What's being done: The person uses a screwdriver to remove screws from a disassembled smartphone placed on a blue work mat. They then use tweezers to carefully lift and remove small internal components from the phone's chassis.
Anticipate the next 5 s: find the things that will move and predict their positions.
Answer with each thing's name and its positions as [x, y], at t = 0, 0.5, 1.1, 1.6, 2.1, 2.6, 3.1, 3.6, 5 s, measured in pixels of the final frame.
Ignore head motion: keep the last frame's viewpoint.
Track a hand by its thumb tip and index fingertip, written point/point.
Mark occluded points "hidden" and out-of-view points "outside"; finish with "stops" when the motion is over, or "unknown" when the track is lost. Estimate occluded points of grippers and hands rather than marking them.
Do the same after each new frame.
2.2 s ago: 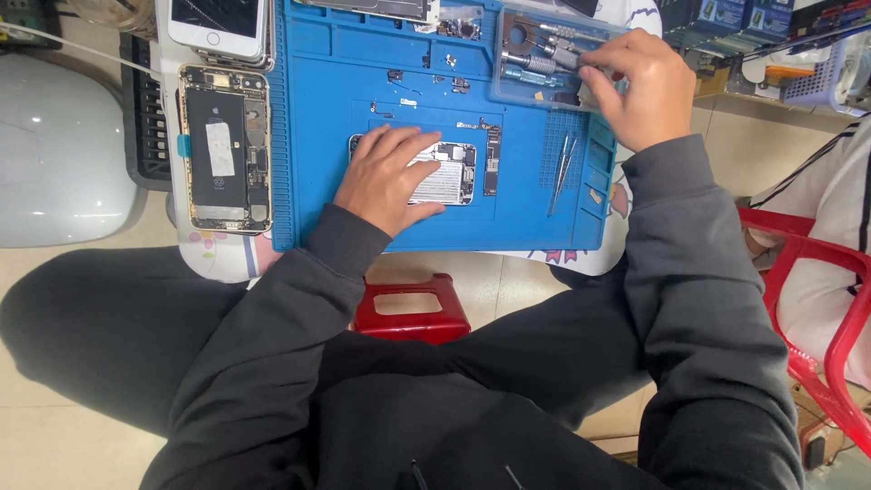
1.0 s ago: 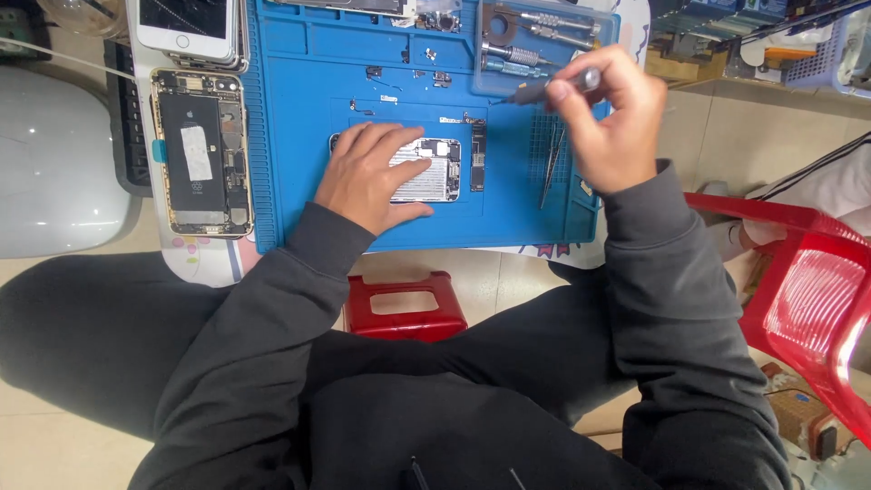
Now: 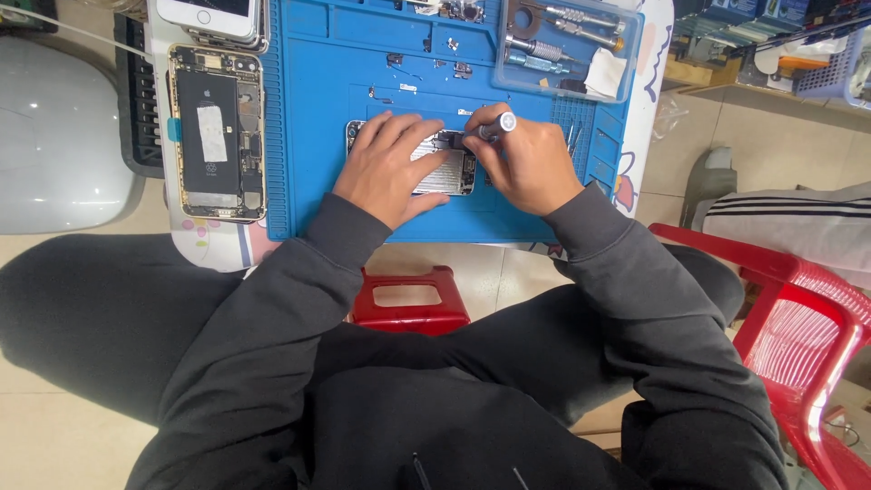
silver precision screwdriver: [487, 131] [476, 137] [464, 138] [452, 145] [460, 143] stops
right hand: [470, 138]/[473, 127] [464, 146]/[464, 132] [454, 145]/[454, 131] [465, 144]/[455, 144] [476, 134]/[462, 122] [464, 139]/[465, 127] [479, 136]/[466, 122] [472, 132]/[463, 122] [461, 154]/[461, 126]

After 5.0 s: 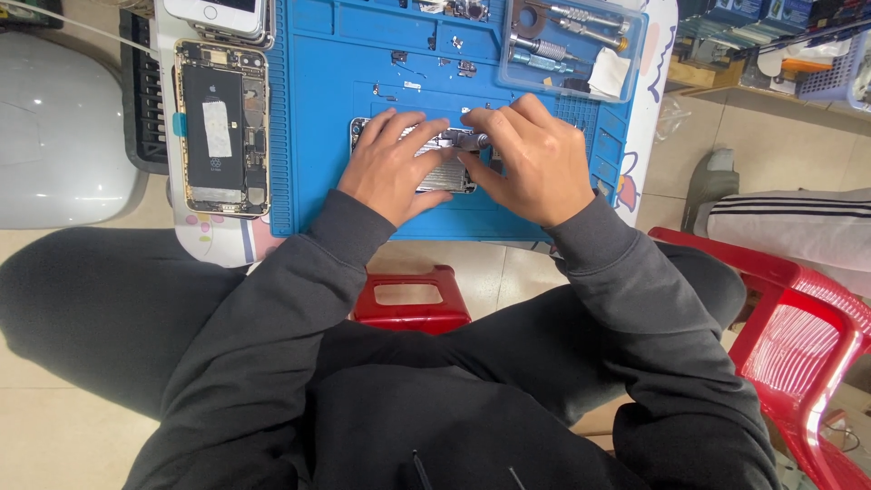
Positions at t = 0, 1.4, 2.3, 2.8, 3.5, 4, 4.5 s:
silver precision screwdriver: [468, 140] [592, 39] [574, 49] stops
metal tweezers: [578, 146] [578, 146] [583, 165] [622, 150] [619, 127] [508, 143] [497, 144]
left hand: [446, 192]/[441, 162] [450, 197]/[450, 142] [447, 192]/[445, 149] stops
right hand: [467, 152]/[468, 123] [602, 42]/[605, 34] [572, 167]/[583, 146] [581, 148]/[578, 123] [550, 127]/[557, 128] [476, 139]/[480, 137] [472, 142]/[475, 139]

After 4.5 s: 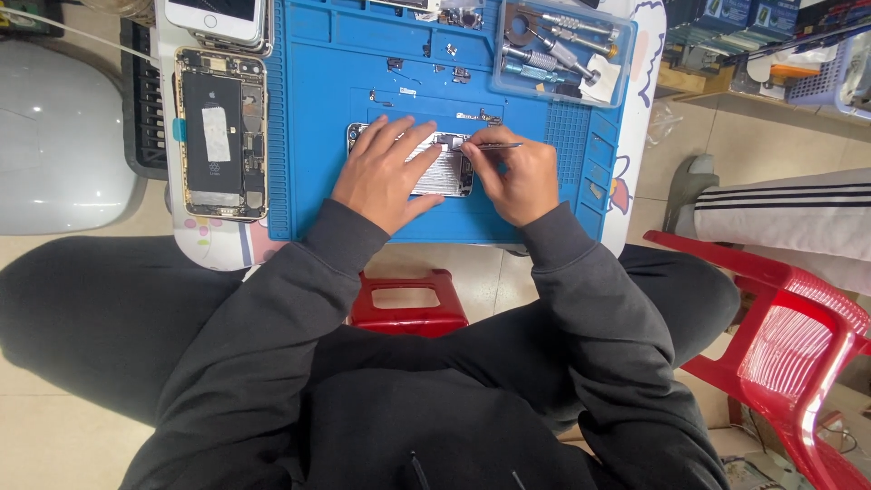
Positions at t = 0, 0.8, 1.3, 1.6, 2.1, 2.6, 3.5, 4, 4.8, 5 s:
metal tweezers: [487, 146] [475, 148] [480, 145] [480, 151] [485, 152] [490, 148] [492, 142] [497, 140] [521, 148] [521, 148]
left hand: [442, 194]/[438, 153] [440, 194]/[438, 152] [440, 193]/[437, 153] [439, 195]/[439, 153] [439, 195]/[438, 153] [439, 194]/[437, 154] [440, 194]/[435, 148] [440, 194]/[436, 149] [455, 166]/[451, 167] [456, 163]/[452, 167]
right hand: [467, 146]/[470, 143] [461, 147]/[466, 147] [463, 144]/[468, 144] [463, 146]/[465, 147] [467, 146]/[467, 146] [469, 146]/[469, 146] [469, 141]/[465, 143] [474, 138]/[467, 148] [492, 149]/[484, 156] [492, 149]/[483, 156]

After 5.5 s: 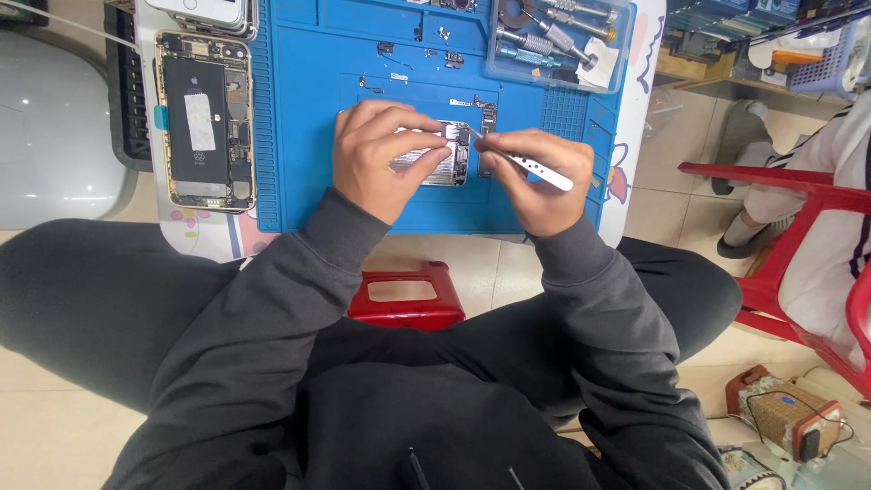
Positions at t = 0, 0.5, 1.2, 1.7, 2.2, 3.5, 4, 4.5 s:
metal tweezers: [521, 161] [506, 172] [515, 166] [501, 174] [502, 171] [570, 113] [508, 143] [485, 147]
left hand: [443, 144]/[441, 146] [440, 145]/[441, 146] [442, 145]/[442, 144] [442, 146]/[443, 148] [442, 145]/[443, 146] [422, 141]/[413, 133] [425, 143]/[416, 145] [431, 148]/[422, 155]
right hand: [479, 150]/[481, 140] [473, 159]/[469, 160] [477, 154]/[477, 148] [467, 163]/[464, 160] [467, 161]/[464, 159] [545, 94]/[540, 96] [475, 136]/[477, 133] [460, 140]/[459, 133]

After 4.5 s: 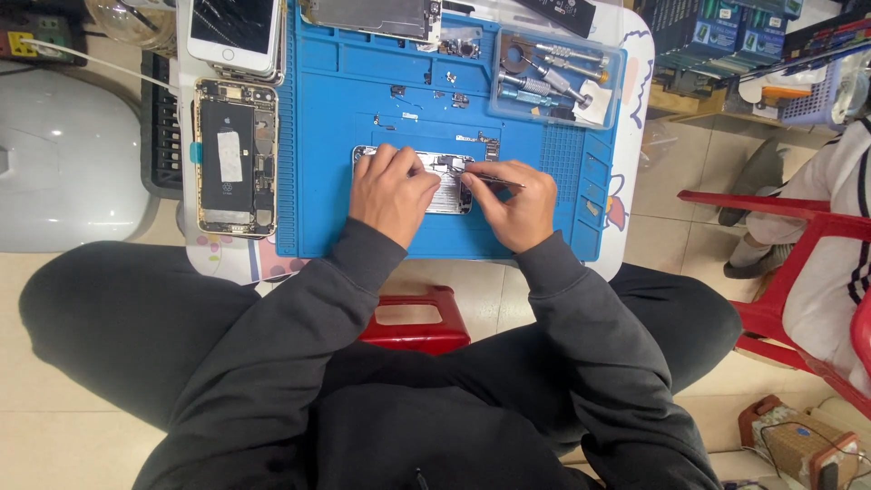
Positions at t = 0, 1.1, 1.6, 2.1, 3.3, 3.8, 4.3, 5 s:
metal tweezers: [490, 180] [480, 180] [477, 176] [488, 171] [473, 176] [458, 181] [601, 159] [650, 147]
left hand: [439, 180]/[431, 186] [436, 188]/[434, 196] [437, 188]/[435, 194] [436, 194]/[437, 190] [423, 191]/[414, 193] [410, 173]/[400, 177] [453, 185]/[451, 188] [456, 188]/[453, 175]
right hand: [467, 173]/[466, 167] [455, 173]/[454, 169] [455, 170]/[452, 167] [462, 165]/[457, 163] [447, 172]/[447, 167] [436, 177]/[436, 175] [578, 146]/[579, 147] [634, 135]/[635, 136]

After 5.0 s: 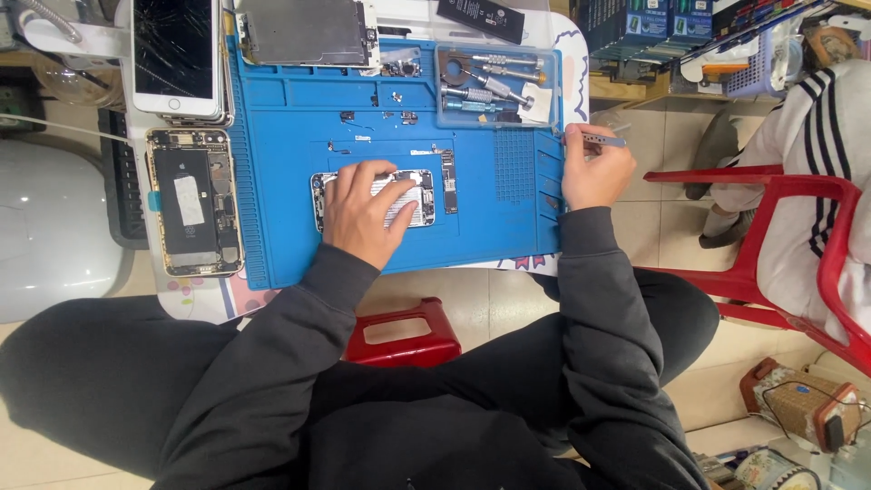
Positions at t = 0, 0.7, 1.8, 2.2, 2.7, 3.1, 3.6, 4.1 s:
silver precision screwdriver: [499, 87] [499, 87] [498, 88] [520, 69] [464, 151] [443, 158] stops
metal tweezers: [591, 137] [509, 188] [484, 169] stops
left hand: [413, 201]/[408, 188] [423, 226]/[412, 187] [427, 225]/[410, 182] [424, 226]/[409, 186] [414, 232]/[401, 194] stops
right hand: [575, 128]/[576, 129] [510, 190]/[506, 172] [513, 94]/[517, 86] [541, 62]/[541, 64] [459, 149]/[458, 144] [438, 162]/[437, 158] [439, 171]/[435, 164] [432, 170]/[428, 160]

